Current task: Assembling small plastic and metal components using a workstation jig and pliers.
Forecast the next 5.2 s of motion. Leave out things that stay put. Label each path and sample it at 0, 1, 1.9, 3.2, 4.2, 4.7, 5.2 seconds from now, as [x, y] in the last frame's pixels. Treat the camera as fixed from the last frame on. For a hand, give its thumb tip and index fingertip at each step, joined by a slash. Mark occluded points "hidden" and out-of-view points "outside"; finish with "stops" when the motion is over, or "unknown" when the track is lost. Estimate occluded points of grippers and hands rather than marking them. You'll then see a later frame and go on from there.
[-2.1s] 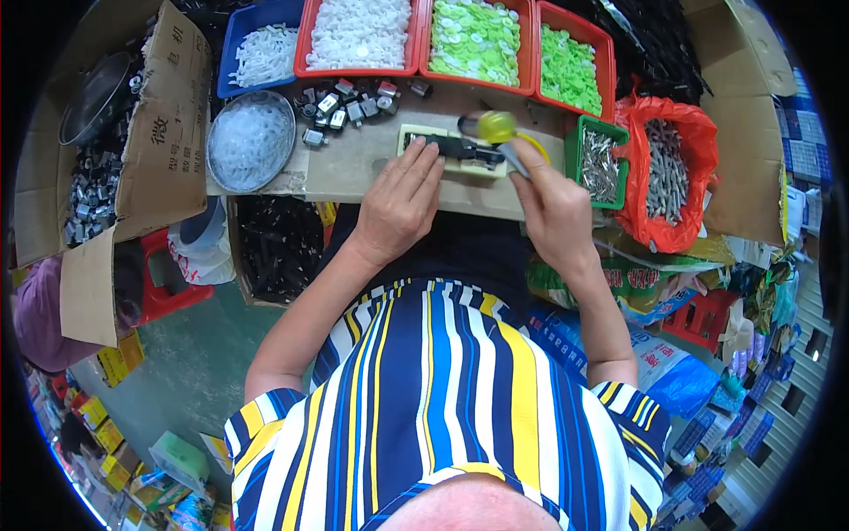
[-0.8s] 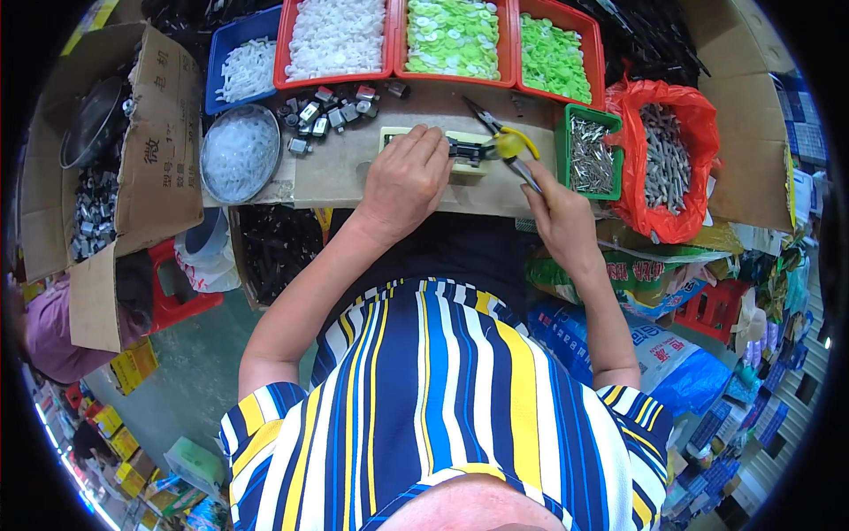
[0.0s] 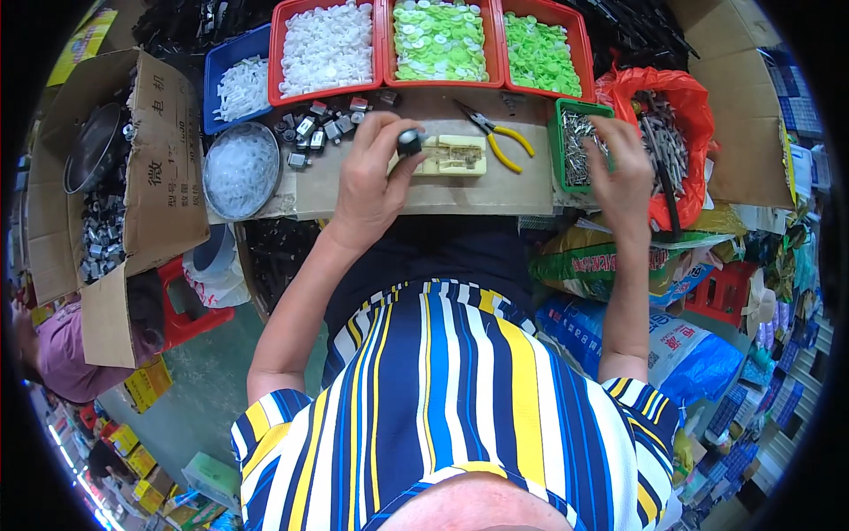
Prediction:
yellow-handled pliers: [495, 131] [508, 131] [494, 172] [485, 146] [494, 131] stops
assembled black plastic gearbox: [410, 142] [401, 124] [437, 168] hidden hidden hidden hidden
left hand: [418, 154]/[416, 130] [413, 146]/[412, 117] [443, 170]/[442, 197] [380, 229]/[368, 218] [253, 63]/[251, 57] [253, 12]/[243, 13] outside
right hand: [590, 141]/[594, 118] [518, 150]/[516, 146] [507, 187]/[499, 178] [498, 172]/[492, 158] [512, 168]/[507, 136] [512, 156]/[507, 130] [511, 151]/[508, 131]

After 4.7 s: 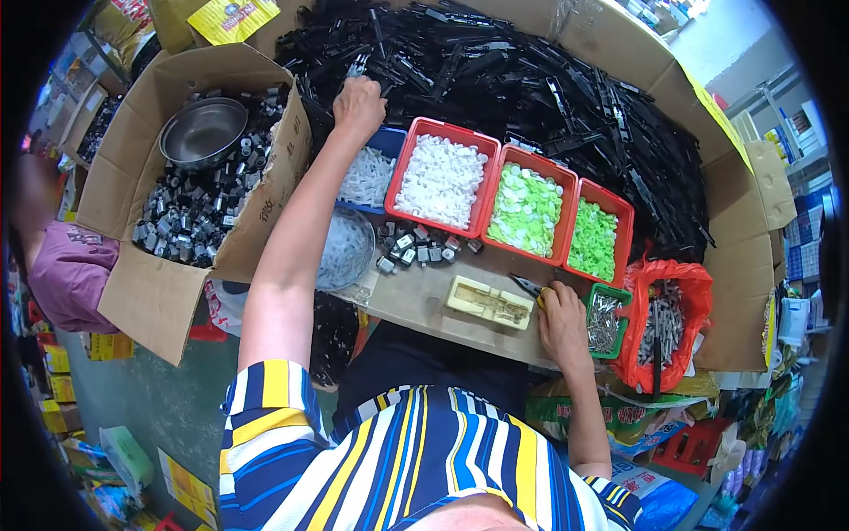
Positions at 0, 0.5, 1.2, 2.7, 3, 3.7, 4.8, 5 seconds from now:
black plastic housing half: hidden [412, 74] [500, 284] [476, 293] [488, 295] [487, 298] [505, 304] [505, 304]
small silver and black motor: hidden hidden hidden [440, 247] [479, 273] [471, 289] stops
left hand: [382, 99]/[373, 95] [429, 75]/[420, 70] [435, 275]/[440, 257] [434, 237]/[435, 228] [461, 264]/[465, 254] [463, 277]/[461, 270] [458, 281]/[454, 275] [450, 207]/[448, 198]
right hand: [543, 314]/[546, 292] [545, 310]/[548, 294] [520, 305]/[523, 295] [505, 325]/[501, 312] [479, 292]/[486, 268] [473, 300]/[479, 285] [576, 298]/[580, 291] [607, 314]/[613, 309]

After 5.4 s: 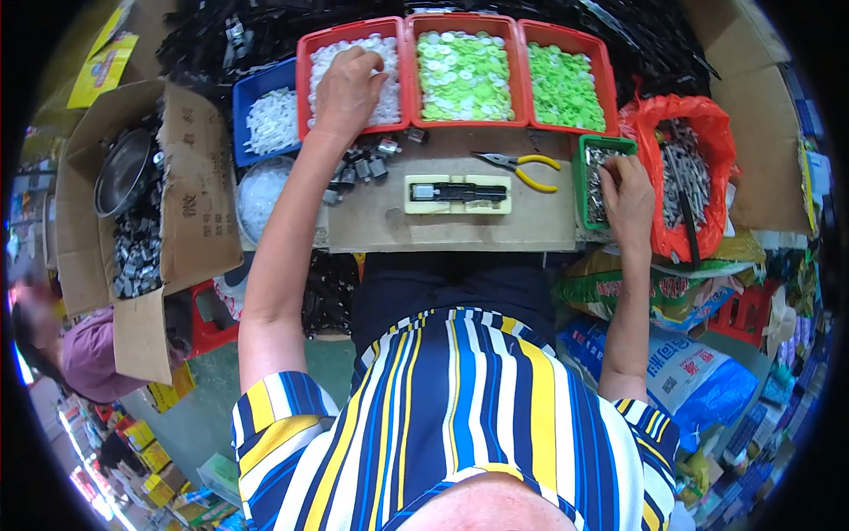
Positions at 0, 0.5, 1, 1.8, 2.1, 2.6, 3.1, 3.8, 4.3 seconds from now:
white plastic gear: hidden hidden [417, 140] [454, 182] [453, 182] [457, 194] [443, 194] [440, 190] hidden
thin metal axle pin: hidden hidden hidden [460, 176] [460, 179] [462, 193] [444, 190] [443, 189] hidden
left hand: [381, 75]/[375, 68] [361, 88]/[353, 92] [410, 139]/[409, 129] [434, 180]/[442, 179] [435, 185]/[437, 182] [456, 207]/[452, 182] [432, 214]/[432, 193] [441, 214]/[439, 198] [446, 185]/[435, 180]
right hand: [606, 169]/[611, 167] [606, 166]/[607, 157] [608, 159]/[610, 154] [468, 181]/[464, 173] [463, 186]/[464, 174] [465, 199]/[466, 192] [454, 192]/[457, 183] [454, 191]/[459, 182] [603, 174]/[609, 166]

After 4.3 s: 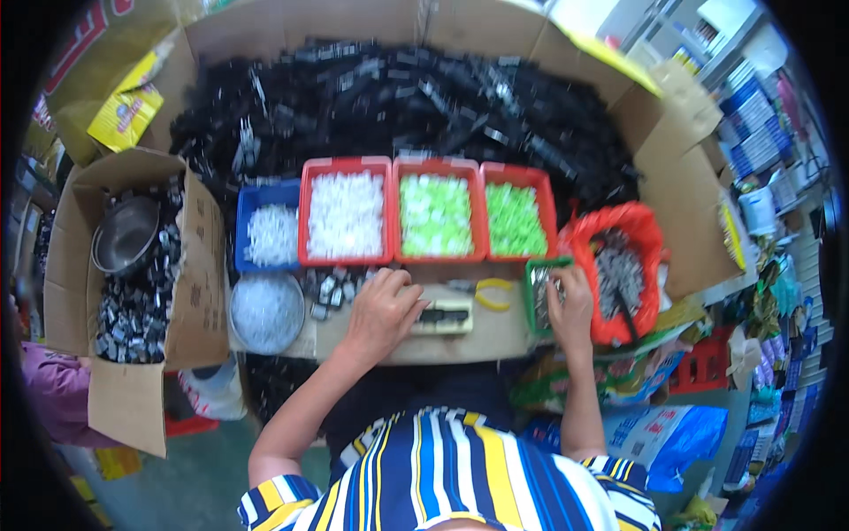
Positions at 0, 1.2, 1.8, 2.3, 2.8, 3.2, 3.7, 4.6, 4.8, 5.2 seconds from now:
pale round plastic gear: hidden hidden [469, 267] [466, 279] [451, 284] [446, 291] [433, 305] [418, 304] hidden hidden
thin metal axle pin: hidden hidden [477, 266] [469, 276] [454, 279] [450, 287] [435, 303] hidden hidden hidden
left hand: [423, 302]/[415, 298] [429, 202]/[427, 204] [467, 260]/[466, 264] [462, 271]/[462, 277] [440, 274]/[446, 275] [451, 298]/[447, 276] [426, 307]/[416, 282] [417, 328]/[420, 310] [419, 326]/[424, 307] [429, 315]/[429, 294]
right hand: [550, 285]/[555, 278] [557, 275]/[558, 272] [483, 274]/[481, 264] [473, 280]/[474, 271] [460, 291]/[463, 284] [458, 296]/[459, 288] [443, 304]/[445, 300] [434, 313]/[434, 307] [437, 317]/[433, 308] [551, 290]/[553, 282]

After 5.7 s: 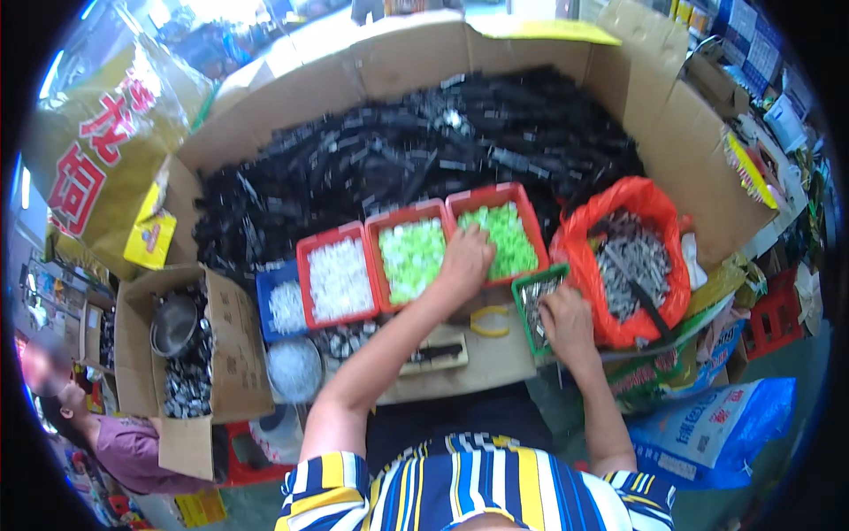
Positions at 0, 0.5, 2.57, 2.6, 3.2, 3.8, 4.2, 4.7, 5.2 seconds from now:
small green plastic gear: hidden hidden [457, 325] [454, 325] [426, 348] hidden hidden hidden hidden
thin metal axle pin: hidden hidden [458, 320] [455, 321] [429, 346] hidden hidden hidden hidden
left hand: [483, 258]/[484, 256] [491, 248]/[489, 246] [446, 317]/[448, 320] [439, 318]/[443, 317] [426, 371]/[425, 358] [419, 373]/[429, 353] [420, 373]/[426, 348] [421, 372]/[428, 350] [427, 372]/[430, 353]
right hand: [543, 310]/[545, 304] [549, 298]/[550, 295] [466, 329]/[465, 324] [464, 330]/[464, 325] [439, 344]/[441, 341] [436, 351]/[433, 343] [435, 352]/[437, 345] [531, 308]/[527, 296] [619, 294]/[617, 281]

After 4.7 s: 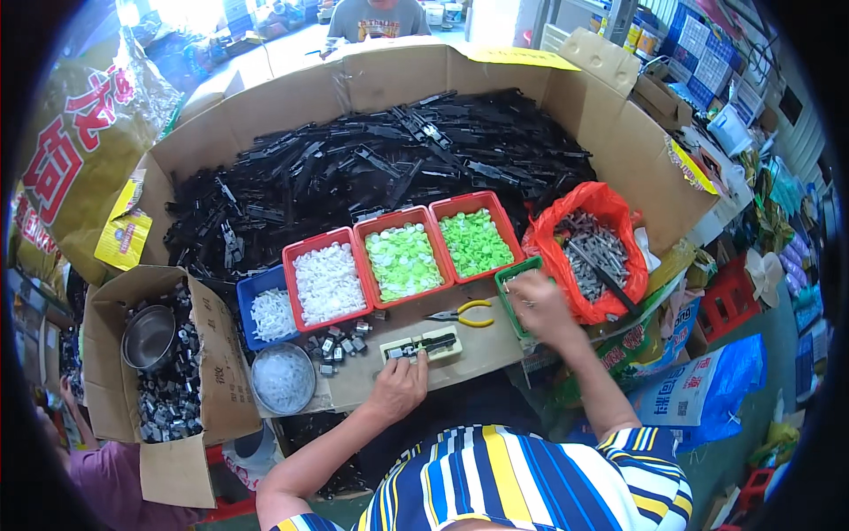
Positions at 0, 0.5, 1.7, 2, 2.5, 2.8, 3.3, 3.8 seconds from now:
white plastic connecting rod: hidden hidden hidden [264, 297] [276, 320] [285, 337] [376, 322] [395, 330]
translucent plastic gear: hidden hidden hidden hidden hidden hidden [365, 321] [385, 328]
left hand: [413, 375]/[418, 352] [420, 373]/[422, 353] [265, 286]/[262, 287] [262, 299]/[256, 299] [273, 352]/[270, 352] [276, 335]/[272, 330] [359, 322]/[357, 314] [379, 333]/[377, 325]
right hand: [513, 299]/[508, 289] [584, 286]/[580, 275] [585, 260]/[588, 253] [583, 258]/[587, 250] [578, 247]/[580, 237] [560, 254]/[559, 242] [421, 333]/[418, 320] [418, 340]/[414, 328]

